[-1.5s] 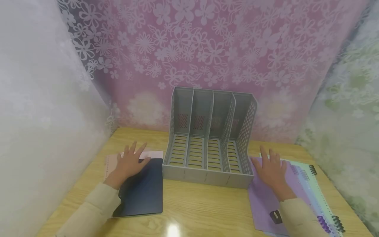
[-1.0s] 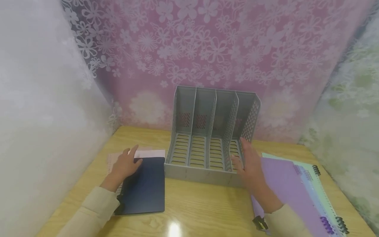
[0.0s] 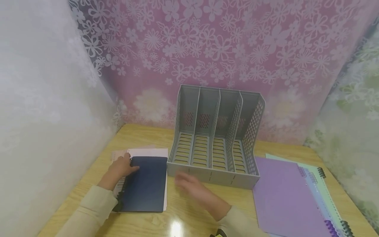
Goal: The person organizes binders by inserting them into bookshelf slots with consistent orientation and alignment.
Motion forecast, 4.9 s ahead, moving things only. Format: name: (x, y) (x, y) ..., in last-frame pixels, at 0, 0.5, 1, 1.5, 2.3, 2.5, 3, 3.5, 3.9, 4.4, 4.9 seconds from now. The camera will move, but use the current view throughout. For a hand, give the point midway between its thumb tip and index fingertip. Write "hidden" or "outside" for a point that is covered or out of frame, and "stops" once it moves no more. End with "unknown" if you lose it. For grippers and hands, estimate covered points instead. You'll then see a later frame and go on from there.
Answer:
navy blue spiral notebook: (144, 184) (145, 184) (146, 182) (146, 182) (143, 177) (143, 174) (146, 166) (147, 162) (158, 161) (169, 159) (175, 156)
left hand: (137, 162) (135, 169) (136, 170) (138, 173) (134, 168) (133, 164) (136, 156) (137, 151) (145, 151) (156, 150) (162, 147)
right hand: (180, 176) (180, 179) (179, 175) (177, 174) (176, 173) (175, 171) (178, 166) (182, 164) unknown

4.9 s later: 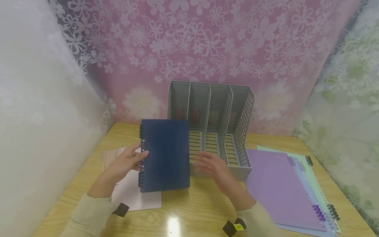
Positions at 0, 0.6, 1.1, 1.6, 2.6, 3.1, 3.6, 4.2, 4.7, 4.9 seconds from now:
navy blue spiral notebook: (165, 155) (164, 147) (157, 133) (155, 124) (167, 116) (171, 116) (173, 119) (177, 122) stops
left hand: (152, 147) (151, 140) (149, 131) (151, 127) (166, 123) (168, 126) (170, 128) (175, 131) (179, 132) (178, 131)
right hand: (205, 155) (232, 152) (237, 155) stops

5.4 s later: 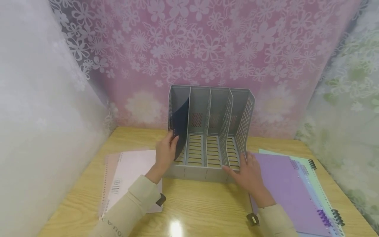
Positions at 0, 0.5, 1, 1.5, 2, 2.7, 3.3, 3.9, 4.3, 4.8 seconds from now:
navy blue spiral notebook: (180, 127) (182, 127) (182, 128) (183, 132) (184, 133) (184, 134) (184, 133) (184, 132) stops

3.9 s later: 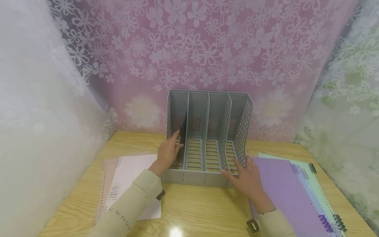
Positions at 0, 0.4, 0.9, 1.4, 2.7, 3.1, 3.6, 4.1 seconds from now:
left hand: (185, 137) (185, 135) (186, 137) (184, 140) (166, 149) (159, 150) (151, 153) (141, 155)

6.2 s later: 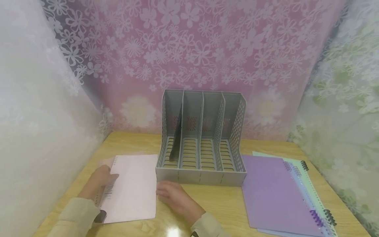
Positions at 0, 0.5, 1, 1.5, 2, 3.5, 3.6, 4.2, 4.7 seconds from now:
pale pink spiral notebook with label: (131, 188) (131, 186) (131, 184) (130, 182) (128, 178) (156, 174) (159, 174) (168, 177) (175, 179)
left hand: (118, 174) (119, 169) (118, 165) (117, 164) (116, 160) (141, 156) (144, 156) (154, 159) (160, 163)
right hand: (164, 185) (164, 185) (163, 186) (160, 187) (158, 187) (186, 180) (188, 180) (194, 182) (201, 186)

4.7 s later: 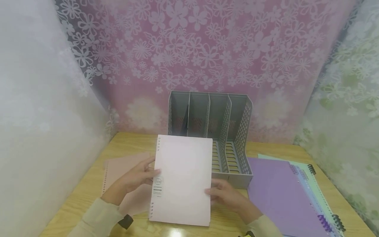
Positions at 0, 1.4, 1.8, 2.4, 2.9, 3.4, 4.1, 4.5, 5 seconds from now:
pale pink spiral notebook with label: (182, 180) (187, 176) (186, 174) (185, 165) (186, 152) (181, 138) (174, 127) (182, 126) (191, 121)
left hand: (166, 164) (170, 167) (169, 165) (167, 159) (171, 150) (169, 142) (168, 141) (175, 139) (186, 134)
right hand: (208, 188) (242, 163) (245, 160) (238, 161) (239, 162) (241, 161) stops

